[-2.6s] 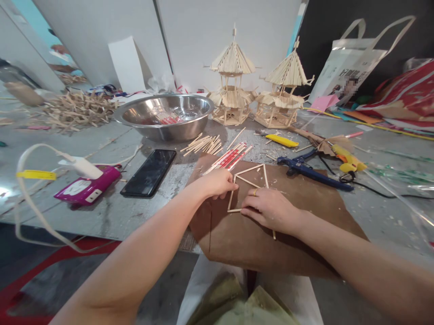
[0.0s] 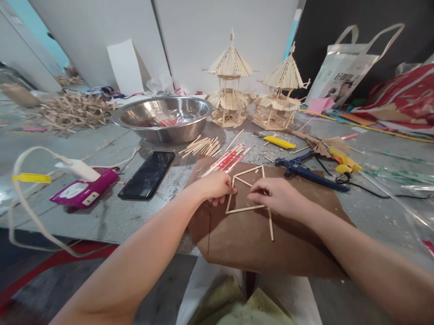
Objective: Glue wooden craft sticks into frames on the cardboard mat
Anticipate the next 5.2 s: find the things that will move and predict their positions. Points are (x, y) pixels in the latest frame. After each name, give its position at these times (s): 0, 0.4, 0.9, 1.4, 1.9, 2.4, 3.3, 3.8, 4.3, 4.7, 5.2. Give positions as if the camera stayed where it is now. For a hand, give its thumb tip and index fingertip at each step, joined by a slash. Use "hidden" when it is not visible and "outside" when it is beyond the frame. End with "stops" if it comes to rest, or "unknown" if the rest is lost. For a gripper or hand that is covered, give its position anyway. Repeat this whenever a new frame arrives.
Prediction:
right hand: (250, 198)/(251, 199) (259, 195)/(259, 193) (262, 199)/(259, 188) (263, 202)/(258, 192) (268, 192)/(259, 193) (268, 193)/(259, 195) (265, 196)/(258, 196) (268, 198)/(258, 197) (268, 198)/(258, 196) (262, 199)/(256, 198) (261, 200)/(257, 197)

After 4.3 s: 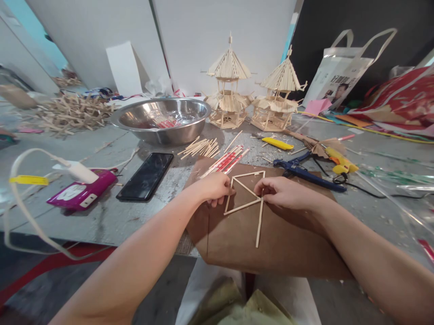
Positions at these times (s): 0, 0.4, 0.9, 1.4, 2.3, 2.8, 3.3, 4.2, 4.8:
left hand: (237, 194)/(226, 197) (236, 194)/(226, 198) (236, 194)/(226, 197) (236, 194)/(226, 197) (235, 195)/(227, 198) (235, 195)/(227, 198) (234, 195)/(227, 197) (234, 195)/(227, 198) (232, 184)/(228, 187)
right hand: (266, 199)/(257, 197) (261, 200)/(255, 199) (260, 201)/(255, 198) (263, 196)/(256, 197) (255, 203)/(255, 205) (255, 201)/(256, 206) (255, 201)/(256, 205) (255, 201)/(257, 205) (255, 202)/(245, 192)

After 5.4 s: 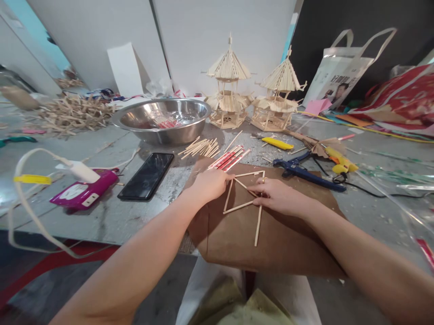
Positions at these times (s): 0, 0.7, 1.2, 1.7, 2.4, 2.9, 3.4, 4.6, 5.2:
yellow hot glue gun: (341, 162) (341, 162) (341, 162) (341, 162) (341, 162) (341, 162) (341, 162) (341, 162) (356, 146)
left hand: (223, 181)/(234, 177) (234, 208)/(228, 199) (233, 215)/(229, 203) (232, 203)/(231, 202) (230, 200)/(232, 200) (230, 198)/(232, 199) (233, 206)/(231, 203) (246, 193)/(246, 194) (247, 200)/(242, 198)
right hand: (254, 202)/(245, 194) (254, 201)/(249, 199) (253, 201)/(248, 198) (254, 202)/(246, 195) (253, 204)/(250, 201) (252, 201)/(253, 204) (251, 202)/(253, 206) (336, 138)/(333, 147) unknown

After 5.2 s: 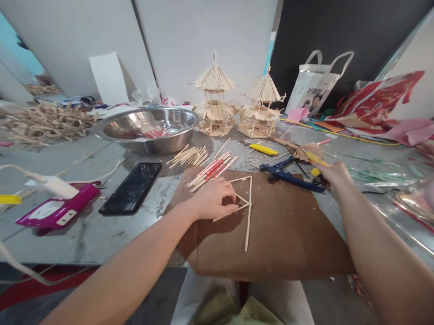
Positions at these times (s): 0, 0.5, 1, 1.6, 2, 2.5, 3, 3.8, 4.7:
yellow hot glue gun: (326, 153) (334, 143) (325, 146) (282, 174) (280, 177) (279, 185) stops
left hand: (236, 207)/(232, 205) (235, 202)/(233, 204) (229, 194)/(231, 194) (230, 207)/(230, 207) (238, 218)/(230, 212) (241, 216)/(233, 213) (240, 214)/(232, 213) (239, 212)/(233, 213) (237, 212)/(233, 213)

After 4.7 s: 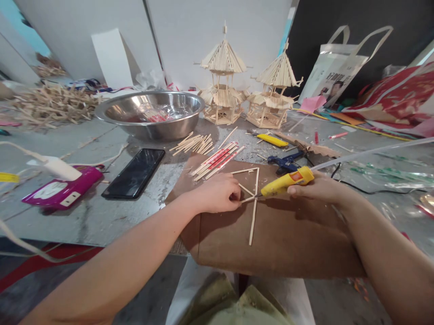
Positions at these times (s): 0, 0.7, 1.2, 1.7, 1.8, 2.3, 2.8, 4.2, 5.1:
yellow hot glue gun: (290, 180) (291, 179) (289, 179) (291, 176) (294, 171) (336, 154) (327, 160) stops
right hand: (286, 192)/(285, 189) (286, 191)/(283, 187) (284, 190)/(282, 187) (288, 183)/(287, 182) (290, 178)/(289, 179) (339, 148)/(335, 150) (333, 153)/(339, 163) (258, 196)/(253, 195) (258, 196)/(253, 195)

